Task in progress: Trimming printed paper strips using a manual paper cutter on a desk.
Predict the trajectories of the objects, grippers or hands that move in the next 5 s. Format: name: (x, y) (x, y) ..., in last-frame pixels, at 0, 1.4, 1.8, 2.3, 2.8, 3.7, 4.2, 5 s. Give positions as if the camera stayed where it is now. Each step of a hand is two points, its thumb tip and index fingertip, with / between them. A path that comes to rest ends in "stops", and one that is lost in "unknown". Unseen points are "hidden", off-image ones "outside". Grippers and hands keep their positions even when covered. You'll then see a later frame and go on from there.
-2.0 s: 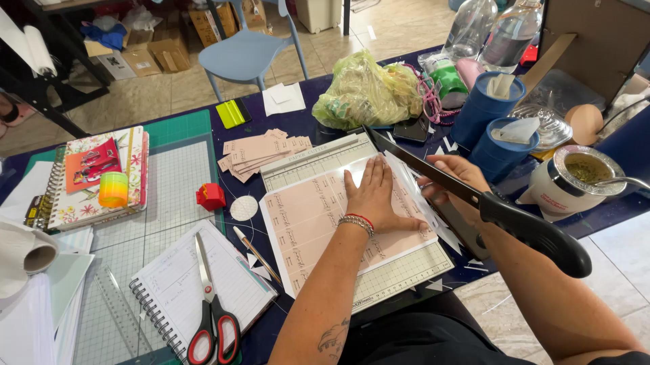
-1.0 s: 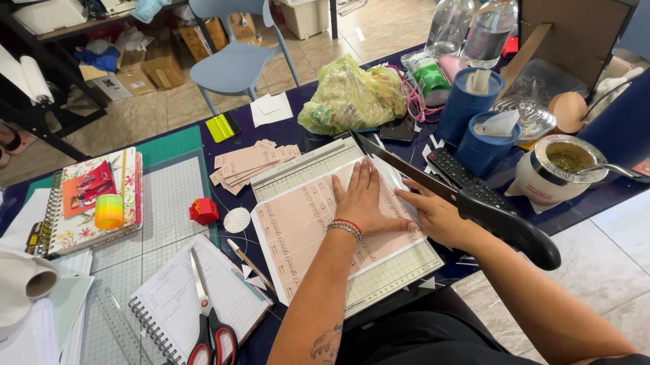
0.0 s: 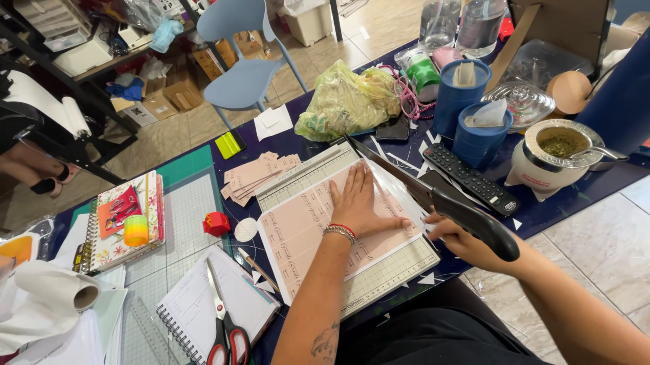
paper cutter blade arm with black handle: (430, 196) (432, 199) (429, 211) (425, 210) (426, 211) (431, 217) (432, 215) (426, 232)
left hand: (414, 224)/(371, 172) (403, 224)/(370, 180) (399, 214)/(365, 168) (396, 207)/(364, 166) (396, 206)/(364, 165) (399, 209)/(362, 167) (402, 216)/(363, 167) (403, 221)/(364, 166)
right hand: (444, 234)/(428, 236) (448, 218)/(452, 199) (451, 231)/(457, 225) (446, 233)/(453, 231) (445, 233)/(449, 231) (451, 242)/(460, 235) (451, 241)/(460, 236) (456, 279)/(466, 273)

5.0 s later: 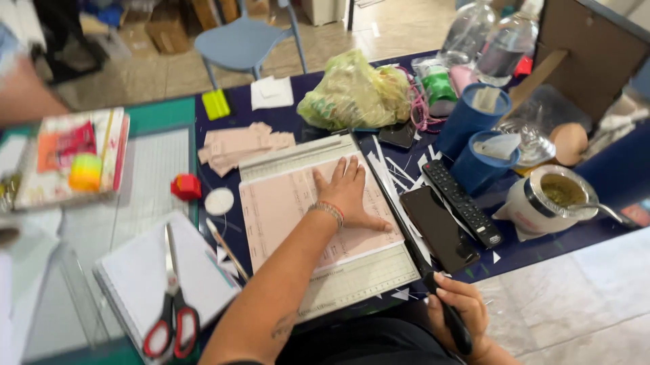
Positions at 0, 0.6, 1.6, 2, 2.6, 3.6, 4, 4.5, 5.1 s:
pink printed paper sheet: (320, 216) (322, 216) (342, 230) (343, 232) (341, 221) stops
paper cutter blade arm with black handle: (411, 246) (434, 230) (437, 126) (432, 105) (435, 96) (439, 101) (438, 103) (434, 103) (438, 108)
left hand: (393, 231)/(363, 165) (395, 229)/(362, 164) (381, 213)/(354, 177) (391, 219)/(365, 173) (389, 213)/(361, 167) (389, 223)/(359, 162) stops
right hand: (433, 300)/(444, 297) (450, 259)/(465, 251) (452, 92)/(461, 93) (446, 62)/(453, 72) (441, 53)/(447, 62) (439, 58)/(435, 84) (440, 61)/(439, 67) (440, 62)/(439, 77) (442, 69)/(444, 77)

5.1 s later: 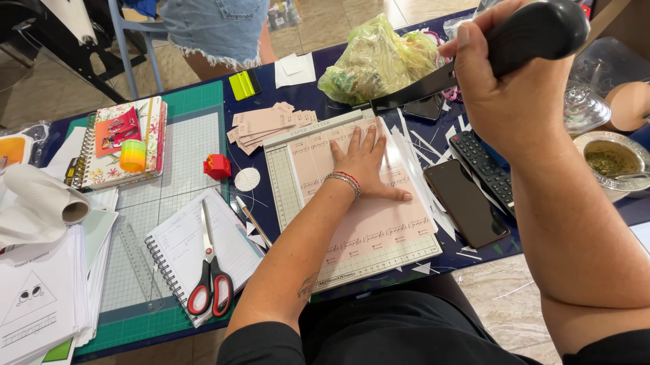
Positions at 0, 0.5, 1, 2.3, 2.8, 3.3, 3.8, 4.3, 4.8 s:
paper cutter blade arm with black handle: (462, 71) (462, 167) (435, 220) (464, 162) (445, 211) (439, 222) (436, 212) (434, 212) (462, 195)
left hand: (411, 202)/(383, 135) (412, 200)/(384, 132) (416, 203)/(386, 135) (413, 207)/(399, 142) (415, 207)/(382, 134) stops
right hand: (467, 26)/(469, 35) (476, 164)/(475, 172) (445, 280)/(460, 272) (474, 169)/(490, 159) (461, 250)/(475, 245) (470, 326)/(471, 262) (464, 288)/(460, 243) (460, 289)/(456, 248) (495, 280)/(516, 215)

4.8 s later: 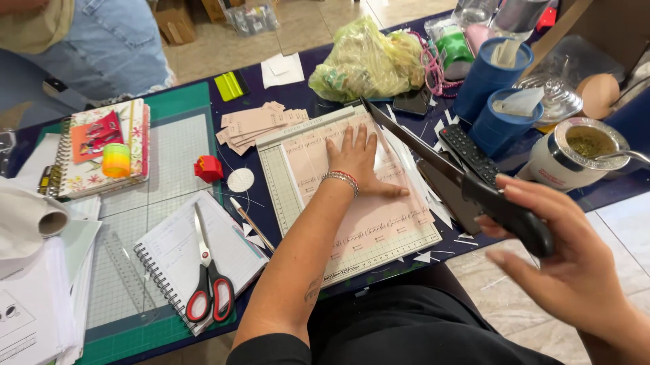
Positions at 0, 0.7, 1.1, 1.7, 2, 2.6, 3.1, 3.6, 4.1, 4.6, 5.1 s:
pink printed paper sheet: (353, 188) (351, 203) (351, 202) (347, 239) (351, 232) (340, 217) (358, 179) (355, 170) (366, 173) (358, 186) (353, 186)
paper cutter blade arm with black handle: (457, 179) (454, 179) (450, 186) (445, 187) (448, 190) (460, 82) (457, 78) (451, 52) (461, 47) (451, 57) (451, 70)
left hand: (408, 194)/(373, 133) (401, 203)/(413, 184) (383, 214)/(382, 195) (378, 252)/(365, 225) (381, 250)/(347, 210) (387, 226)/(371, 183) (401, 180)/(376, 129) (367, 104)/(374, 103) (372, 74)/(380, 87) (388, 171)/(368, 123) (394, 181)/(369, 120)
right hand: (494, 257)/(510, 193) (480, 226)/(502, 183) (413, 223)/(410, 198) (437, 217)/(449, 184) (477, 234)/(500, 204) (487, 83)/(515, 30) (481, 93)/(505, 41) (479, 53)/outside (478, 47)/outside (469, 53)/(490, 2) (467, 84)/(500, 38)

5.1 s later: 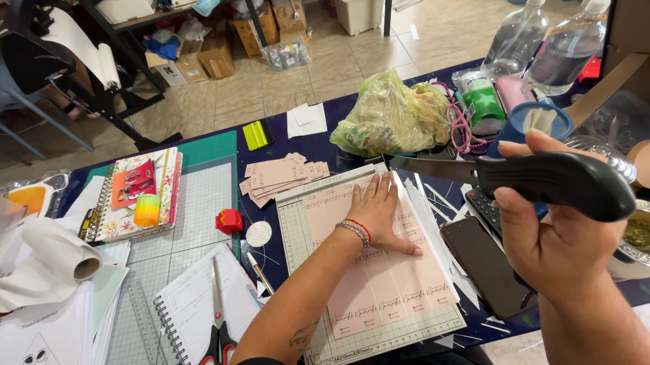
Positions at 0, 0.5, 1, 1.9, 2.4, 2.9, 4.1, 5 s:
pink printed paper sheet: (376, 255) (372, 254) (373, 253) (372, 250) (373, 250) (374, 250) (384, 256) (397, 241)
paper cutter blade arm with black handle: (485, 174) (487, 179) (491, 237) (493, 260) (491, 261) (492, 260) (494, 269) (492, 205)
left hand: (420, 256)/(395, 182) (418, 256)/(394, 181) (418, 255)/(394, 181) (422, 256)/(395, 181) (424, 256)/(394, 181) (424, 256)/(395, 180) (426, 256)/(397, 179) (424, 256)/(395, 196)
right hand: (504, 192)/(542, 149) (509, 195)/(543, 152) (518, 274)/(545, 241) (521, 300)/(548, 278) (517, 300)/(544, 280) (517, 302)/(543, 280) (518, 317)/(562, 299) (537, 234)/(565, 191)

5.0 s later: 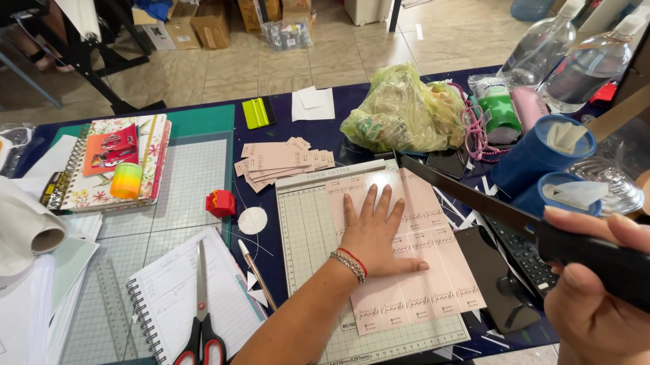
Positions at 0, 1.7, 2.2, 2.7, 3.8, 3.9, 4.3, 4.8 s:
pink printed paper sheet: (401, 249) (398, 249) (400, 247) (395, 247) (397, 247) (397, 246) (388, 250) (386, 249)
paper cutter blade arm with black handle: (528, 227) hidden (524, 268) (517, 263) (514, 282) (511, 293) (457, 293) (498, 296)

